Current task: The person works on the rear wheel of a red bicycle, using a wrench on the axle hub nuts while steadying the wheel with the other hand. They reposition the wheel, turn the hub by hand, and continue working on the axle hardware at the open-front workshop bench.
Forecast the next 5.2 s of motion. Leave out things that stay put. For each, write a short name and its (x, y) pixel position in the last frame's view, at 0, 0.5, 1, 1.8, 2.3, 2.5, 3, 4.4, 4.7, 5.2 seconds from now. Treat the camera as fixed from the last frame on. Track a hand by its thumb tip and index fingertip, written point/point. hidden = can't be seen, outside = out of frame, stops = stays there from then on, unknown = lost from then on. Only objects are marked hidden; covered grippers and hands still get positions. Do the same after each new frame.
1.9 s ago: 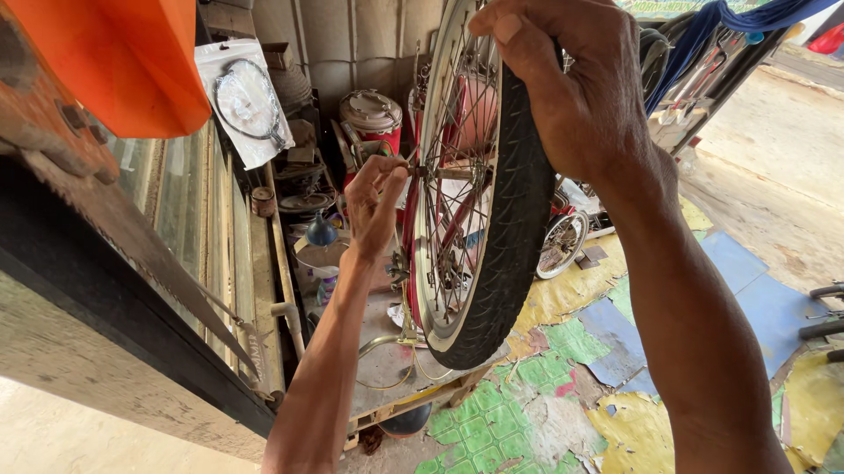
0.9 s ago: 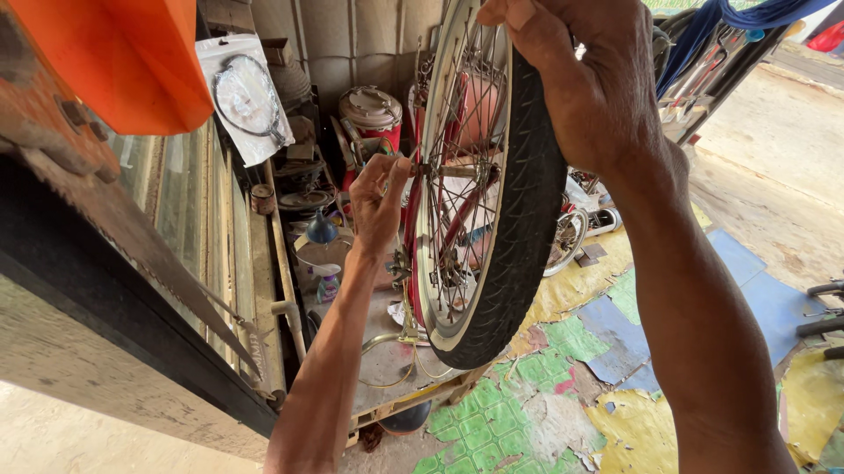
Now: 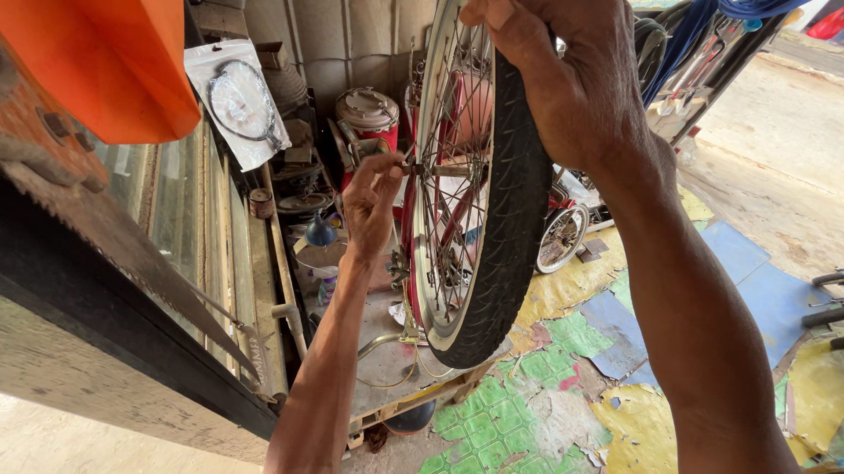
left hand: (396, 172)/(402, 170) (397, 161)/(399, 173) (398, 171)/(404, 174) (398, 153)/(391, 182) (394, 168)/(401, 176) (394, 161)/(398, 180) (392, 166)/(402, 169) stops
right hand: (507, 23)/(480, 28) (509, 18)/(481, 25) (512, 19)/(486, 30) (507, 24)/(473, 33) (506, 27)/(474, 29) (497, 18)/(475, 30) (507, 24)/(475, 27) (513, 37)/(477, 26) (498, 34)/(482, 40) (499, 41)/(488, 43)

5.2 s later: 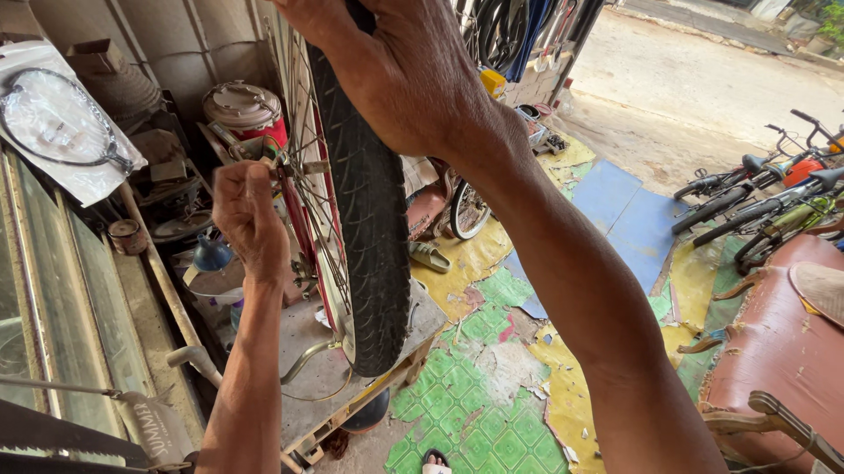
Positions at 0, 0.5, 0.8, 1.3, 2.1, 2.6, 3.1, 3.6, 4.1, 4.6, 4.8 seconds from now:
bicycle wheel with black tire and white rim: (343, 169) (324, 163) (323, 165) (310, 169) (370, 146) (359, 149) (353, 152) (361, 154) (368, 152) (364, 154) (376, 153)
left hand: (254, 171)/(261, 174) (213, 167)/(227, 154) (224, 172)/(236, 168) (251, 206)/(263, 184) (275, 192)/(268, 177) (270, 194)/(259, 181) (271, 195)/(266, 181) (268, 196)/(269, 188) (238, 167)/(275, 178) (261, 192)/(267, 184) (261, 186)/(265, 177)
right hand: (301, 7)/(300, 12) outside outside outside (252, 135)/(247, 116) (262, 150)/(264, 141) (276, 185)/(274, 175) (281, 197)/(287, 186) (285, 189)/(293, 182) (287, 182)/(288, 176) (274, 158)/(278, 155)

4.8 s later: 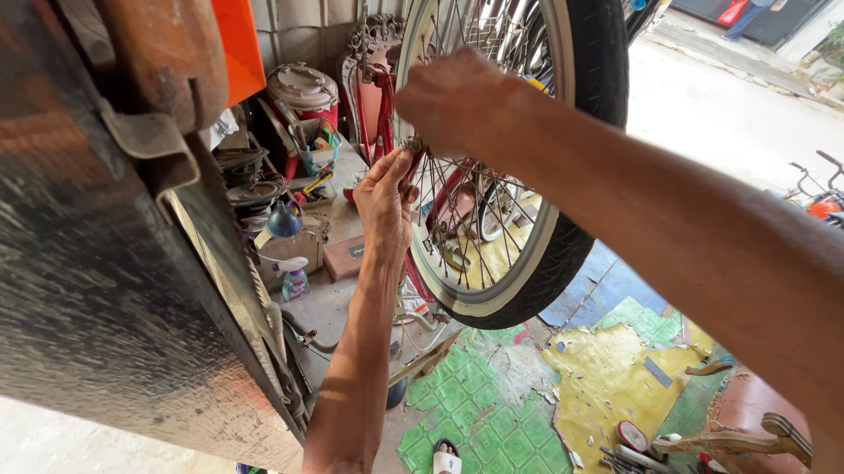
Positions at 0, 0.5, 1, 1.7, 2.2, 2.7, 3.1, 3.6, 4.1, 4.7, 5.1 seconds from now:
bicycle wheel with black tire and white rim: (510, 134) (510, 134) (510, 129) (518, 131) (519, 128) (524, 130) (529, 134) (526, 136) (526, 133) (523, 144) (526, 136)
left hand: (404, 154)/(405, 146) (408, 151)/(413, 151) (411, 154)/(398, 172) (410, 144)/(401, 165) (409, 142)/(400, 163) (409, 143)/(398, 162) (411, 147)/(397, 167) (411, 145)/(399, 164) (411, 148)/(402, 157) (410, 155)/(396, 127) (410, 153)/(405, 130)
right hand: (447, 126)/(448, 125) (415, 142)/(414, 124) (383, 144)/(385, 134) (393, 142)/(393, 113) (393, 134)/(393, 103) (399, 132)/(402, 115) (402, 146)/(398, 120) (404, 150)/(401, 124) (388, 141)/(389, 113) (625, 108)/outside (536, 256)/(572, 199)

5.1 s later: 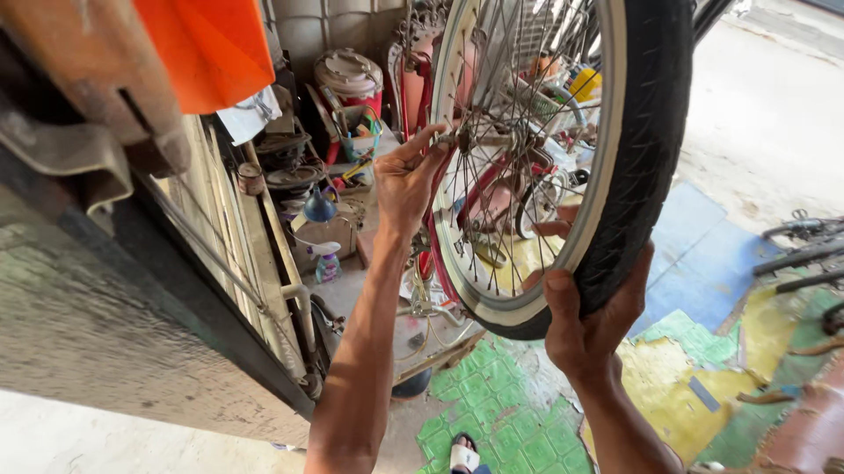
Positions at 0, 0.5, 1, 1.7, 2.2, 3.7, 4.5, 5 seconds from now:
bicycle wheel with black tire and white rim: (557, 140) (557, 146) (566, 148) (567, 152) (586, 157) (596, 147) (587, 153) (588, 154)
left hand: (443, 148)/(439, 125) (440, 152)/(441, 128) (444, 156)/(445, 127) (387, 194)/(395, 189) (388, 151)/(391, 165) (435, 126)/(444, 128) (452, 130)/(457, 131) (436, 122)/(442, 122)
right hand: (555, 268)/(603, 209) (551, 261)/(593, 211) (554, 257)/(585, 210) (545, 260)/(581, 210) (548, 261)/(594, 198) (549, 270)/(603, 191) stops

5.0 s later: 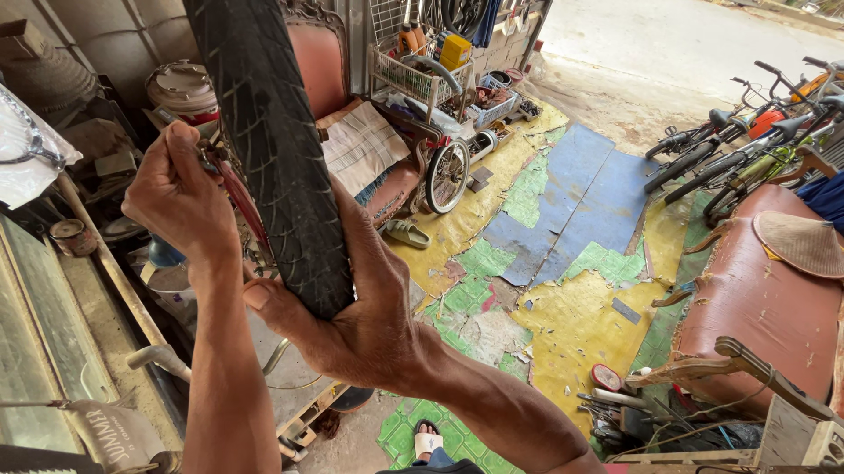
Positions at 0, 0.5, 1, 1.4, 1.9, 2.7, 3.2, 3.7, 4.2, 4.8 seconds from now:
bicycle wheel with black tire and white rim: (270, 138) (270, 139) (272, 142) (276, 141) (273, 139) (275, 140) (259, 153) (252, 151) (265, 154) (269, 157)
small metal axle nut: hidden hidden hidden (195, 157) (194, 152) (195, 150) (198, 153) (202, 157) (212, 154) (199, 160)
left hand: (177, 129)/(194, 127) (182, 147)/(198, 134) (188, 154)/(193, 152) (202, 165)/(184, 146) (193, 161)/(174, 149) (192, 157)/(170, 150) (198, 165)/(192, 154) (183, 162)/(182, 144) (192, 150)/(205, 173) (190, 170)/(208, 180)
right hand: (258, 290)/(315, 179) (259, 290)/(311, 182) (257, 291)/(311, 179) (256, 288)/(316, 178) (254, 291)/(313, 181) (265, 285)/(311, 173) (274, 272)/(310, 191) (274, 269)/(302, 194) (266, 279)/(309, 192) (261, 286)/(308, 179)

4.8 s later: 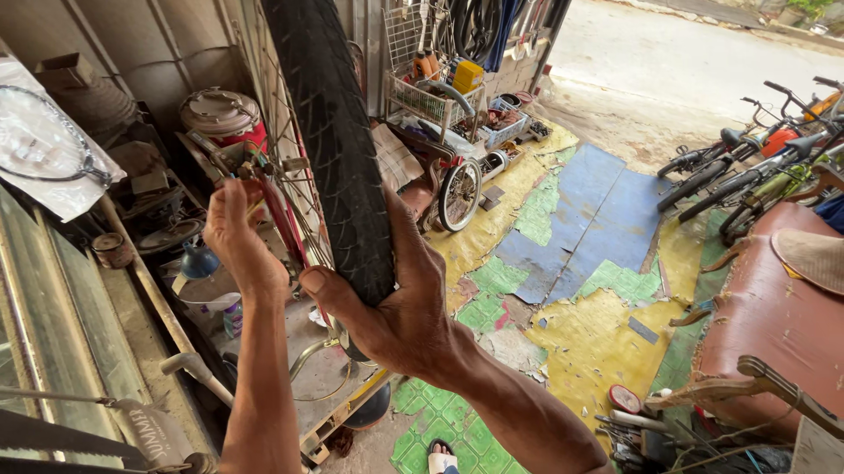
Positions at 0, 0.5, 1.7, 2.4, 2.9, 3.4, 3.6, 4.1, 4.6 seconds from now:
bicycle wheel with black tire and white rim: (323, 161) (322, 160) (324, 163) (334, 156) (328, 153) (332, 151) (338, 147) (341, 143) (345, 144)
small metal axle nut: (245, 171) (249, 169) (250, 172) (256, 166) (257, 158) (252, 163) (254, 163) (249, 166) (248, 167)
left hand: (238, 180)/(252, 189) (240, 175)/(252, 187) (247, 180)/(247, 177) (247, 177)/(250, 167) (250, 165)/(246, 153) (239, 164)/(251, 172) (240, 162)/(254, 174) (242, 172)/(238, 153) (234, 163)/(246, 175)
right hand: (313, 272)/(354, 180) (314, 271)/(354, 180) (313, 270)/(355, 179) (432, 157)/(428, 129) (369, 145)/(359, 139) (361, 137)/(370, 164) (369, 152)/(369, 157) (343, 138)/(340, 126) (361, 154)/(359, 147)

